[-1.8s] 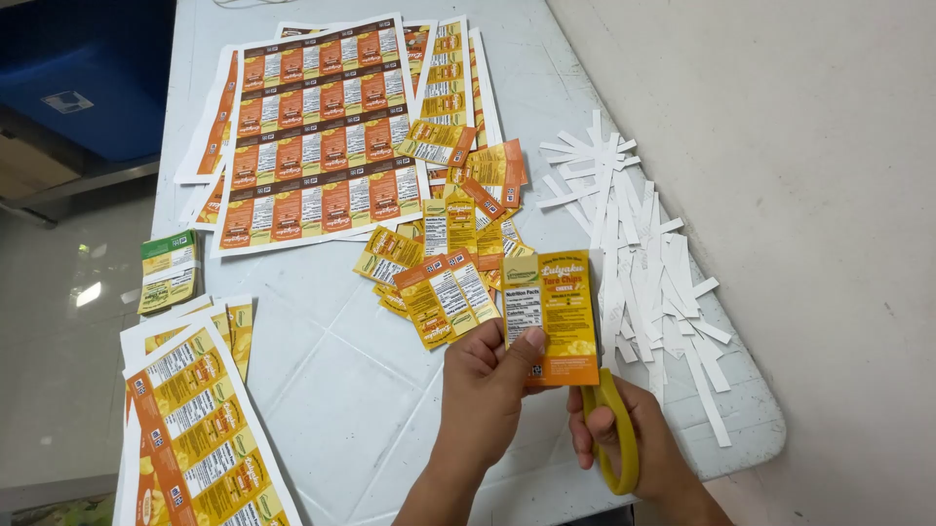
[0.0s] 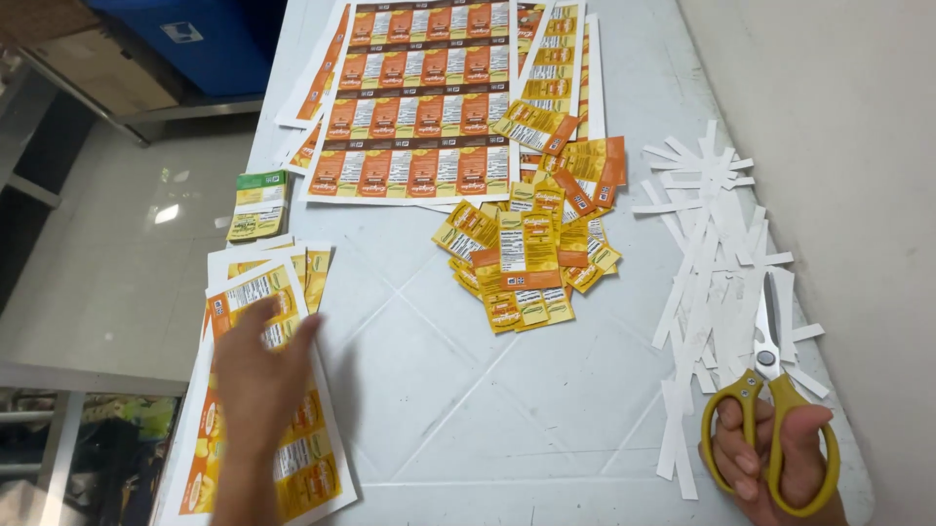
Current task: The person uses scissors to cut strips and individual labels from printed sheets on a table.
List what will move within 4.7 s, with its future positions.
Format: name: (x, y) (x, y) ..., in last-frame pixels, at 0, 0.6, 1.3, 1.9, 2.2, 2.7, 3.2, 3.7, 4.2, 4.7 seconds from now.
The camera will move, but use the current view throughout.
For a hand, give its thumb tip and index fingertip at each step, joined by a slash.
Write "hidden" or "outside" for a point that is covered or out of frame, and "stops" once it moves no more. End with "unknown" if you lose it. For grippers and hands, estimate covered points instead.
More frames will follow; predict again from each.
yellow-handled scissors: (768, 373) (704, 367) (625, 360) (728, 385) (775, 405) (681, 419) (689, 408) (686, 404) (687, 397) (687, 396)
strip of four yellow-orange labels: (278, 394) (167, 420) (407, 319) (594, 386) (488, 234) (517, 238) (508, 251) (502, 256) (516, 264) (518, 265)
left hand: (320, 319)/(274, 303) (200, 405)/(145, 390) (412, 380)/(403, 371) (546, 392)/(561, 387) (497, 284)/(500, 270) (510, 283)/(504, 258) (506, 298)/(493, 264) (504, 306)/(493, 274) (511, 316)/(503, 285) (511, 316)/(504, 286)
right hand: (826, 413)/(728, 423) (780, 303)/(736, 310) (560, 432)/(580, 400) (694, 447)/(706, 422) (798, 495)/(708, 427) (720, 512)/(638, 448) (719, 504)/(647, 444) (712, 497)/(646, 438) (716, 489)/(648, 430) (715, 487)/(648, 431)

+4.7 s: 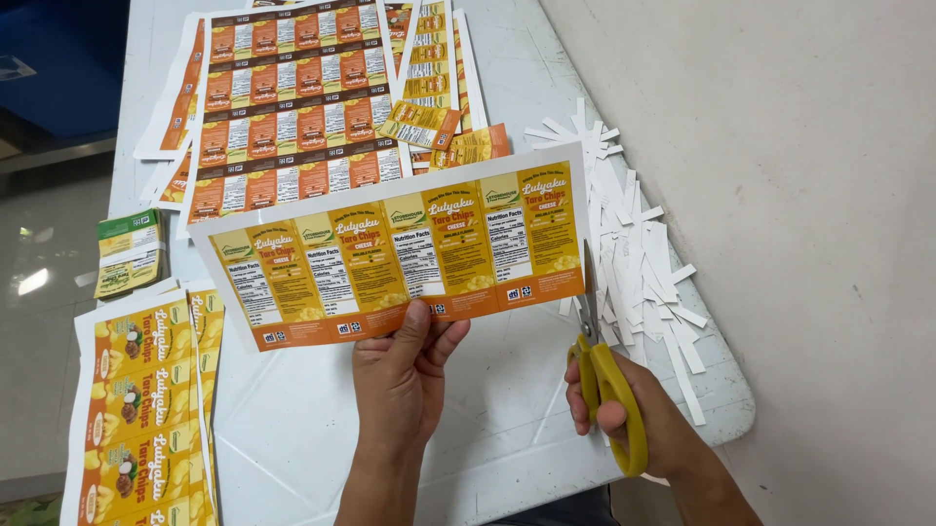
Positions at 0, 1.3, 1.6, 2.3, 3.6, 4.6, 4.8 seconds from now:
yellow-handled scissors: (592, 343) (591, 345) (596, 350) (601, 350) (595, 360) stops
strip of four yellow-orange labels: (396, 251) (404, 251) (412, 260) (421, 279) (409, 287) (389, 311) (389, 311)
left hand: (419, 306)/(410, 278) (422, 305)/(402, 272) (427, 311)/(424, 288) (439, 330)/(427, 300) (474, 321)/(433, 285) (476, 334)/(428, 300) (476, 333)/(426, 298)
right hand: (622, 416)/(570, 384) (579, 387)/(578, 390) (617, 408)/(575, 395) (613, 401)/(577, 388) (621, 418)/(571, 396) (608, 417)/(569, 399) (606, 417)/(569, 400)

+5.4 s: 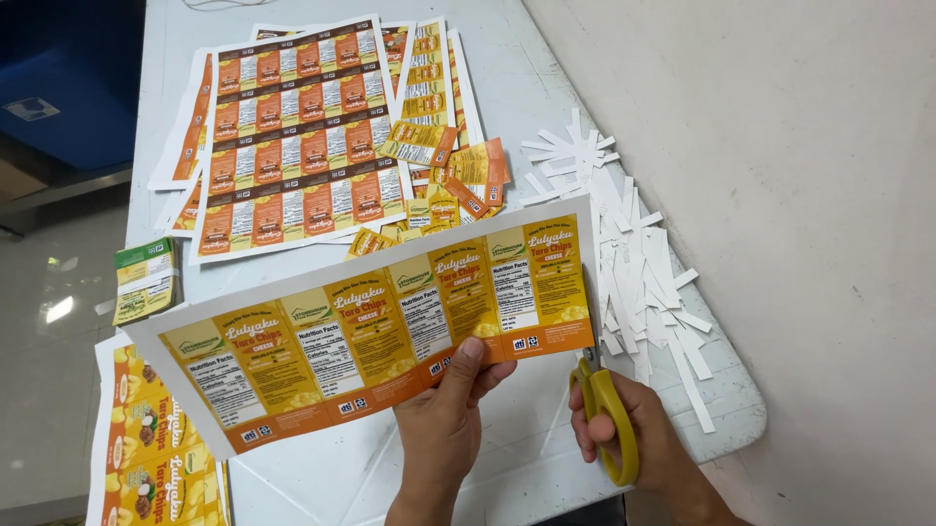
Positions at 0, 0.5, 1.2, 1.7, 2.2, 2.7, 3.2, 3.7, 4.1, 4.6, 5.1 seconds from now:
yellow-handled scissors: (595, 371) (603, 375) (603, 376) (612, 377) (611, 372) (604, 348) (609, 358) (565, 395) (560, 394) stops
strip of four yellow-orange labels: (390, 321) (403, 328) (404, 328) (413, 342) (419, 347) (433, 325) (374, 221) (382, 174) (400, 169) (424, 190) (426, 193)
left hand: (474, 344)/(423, 310) (480, 356)/(434, 319) (481, 359)/(436, 323) (487, 373)/(448, 334) (490, 378)/(451, 339) (488, 359)/(459, 324) (396, 298)/(389, 283) (376, 245)/(380, 233) (383, 240)/(386, 228) (402, 258)/(407, 246) (403, 260)/(408, 246)
right hand: (601, 422)/(576, 409) (610, 423)/(572, 404) (598, 417)/(574, 403) (610, 419)/(573, 398) (605, 412)/(567, 387) (595, 379)/(580, 384) (672, 373)/(571, 413) (582, 451)/(554, 437) (586, 456)/(544, 434) stops

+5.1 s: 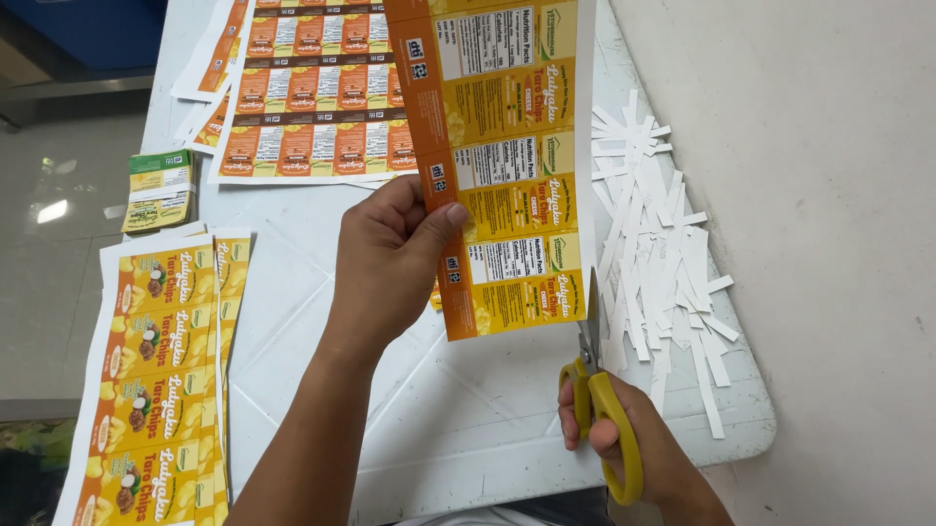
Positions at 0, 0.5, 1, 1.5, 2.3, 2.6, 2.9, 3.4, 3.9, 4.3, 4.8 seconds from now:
strip of four yellow-orange labels: (499, 140) (497, 144) (498, 144) (497, 144) (495, 146) (493, 147) (493, 146) (493, 145) (498, 148) (516, 163) (517, 167)
left hand: (461, 209)/(466, 195) (459, 211)/(465, 201) (462, 212)/(468, 201) (463, 212)/(467, 202) (461, 214)/(464, 206) (461, 214)/(464, 204) (461, 215)/(465, 202) (461, 214)/(464, 202) (494, 235)/(486, 202) (510, 268)/(503, 235) (510, 268)/(504, 235)
right hand: (612, 435)/(560, 405) (613, 436)/(561, 408) (609, 433)/(563, 411) (605, 428)/(568, 412) (606, 431)/(569, 414) (602, 428)/(570, 413) (596, 420)/(571, 413) (583, 416)/(571, 413) (591, 425)/(570, 412) (609, 436)/(571, 417) (593, 432)/(574, 418)

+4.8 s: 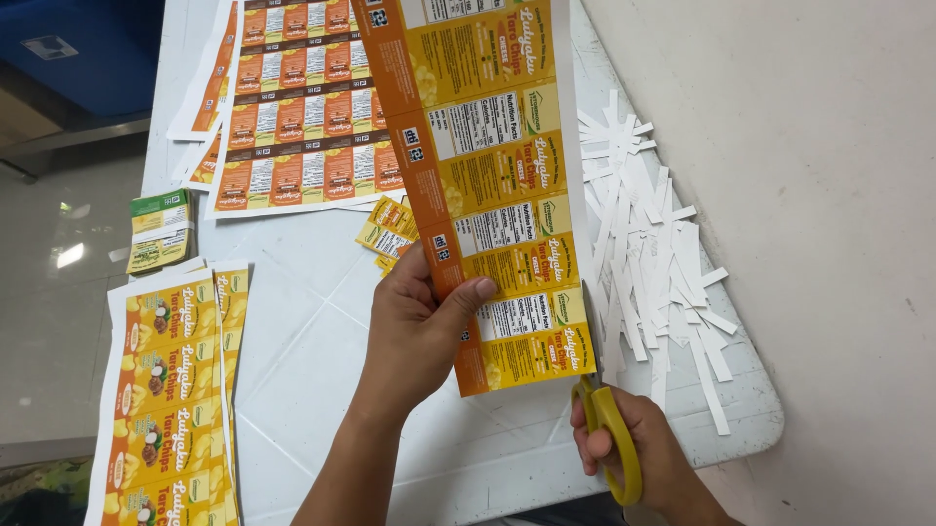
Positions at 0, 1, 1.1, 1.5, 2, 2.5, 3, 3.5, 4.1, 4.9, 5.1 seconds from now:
yellow-handled scissors: (595, 384) (606, 395) (605, 395) (605, 395) (612, 397) (616, 401) (616, 406) (616, 403) (618, 407) stops
strip of four yellow-orange labels: (487, 183) (500, 211) (499, 212) (498, 212) (508, 231) (515, 252) (514, 250) (521, 269) (524, 292) stops
left hand: (489, 282)/(481, 249) (502, 309)/(496, 276) (503, 310)/(495, 277) (502, 311)/(493, 277) (509, 321)/(502, 290) (512, 338)/(505, 307) (513, 337)/(507, 304) (501, 264)/(503, 239) (512, 302)/(511, 281) (512, 304)/(513, 283) (512, 310)/(513, 287)
right hand: (592, 437)/(575, 424) (604, 441)/(569, 424) (603, 442)/(572, 427) (595, 443)/(571, 414) (598, 441)/(567, 417) (589, 442)/(565, 403) (578, 430)/(565, 408) (587, 402)/(558, 408) (577, 416)/(555, 403) (579, 422)/(557, 402) (568, 436)/(552, 398)

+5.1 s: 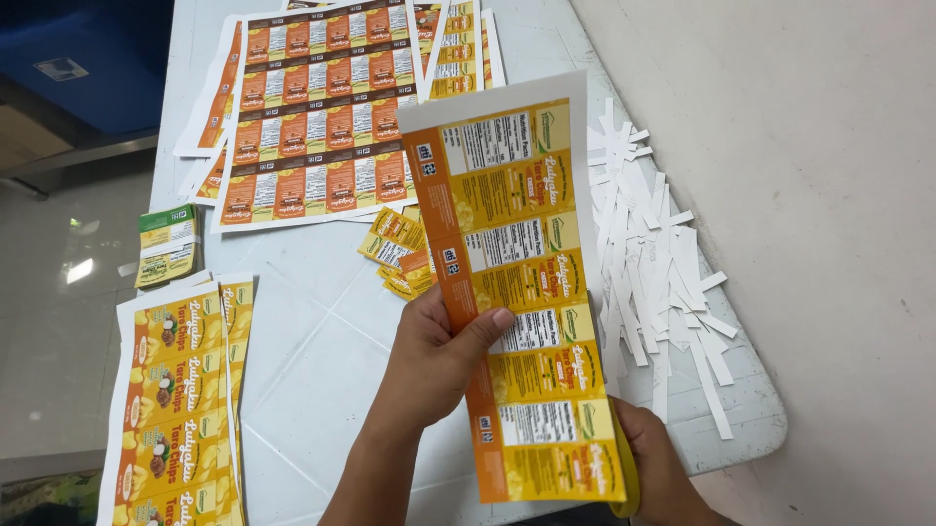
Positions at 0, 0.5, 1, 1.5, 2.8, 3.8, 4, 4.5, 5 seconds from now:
strip of four yellow-orange labels: (519, 301) (525, 329) (527, 329) (535, 354) (538, 384) (537, 391) (543, 411) stops
left hand: (507, 316)/(508, 294) (515, 333)/(521, 313) (515, 334)/(521, 314) (525, 356)/(531, 339) (522, 323)/(530, 316) (523, 330)/(530, 321) (529, 348)/(537, 336) (528, 349)/(537, 337) (515, 324)/(527, 307)
right hand: (566, 441)/(551, 404) (576, 421)/(554, 418) (583, 423)/(561, 419) (590, 409)/(561, 408) (589, 405)/(558, 414) (580, 425)/(563, 417) stops

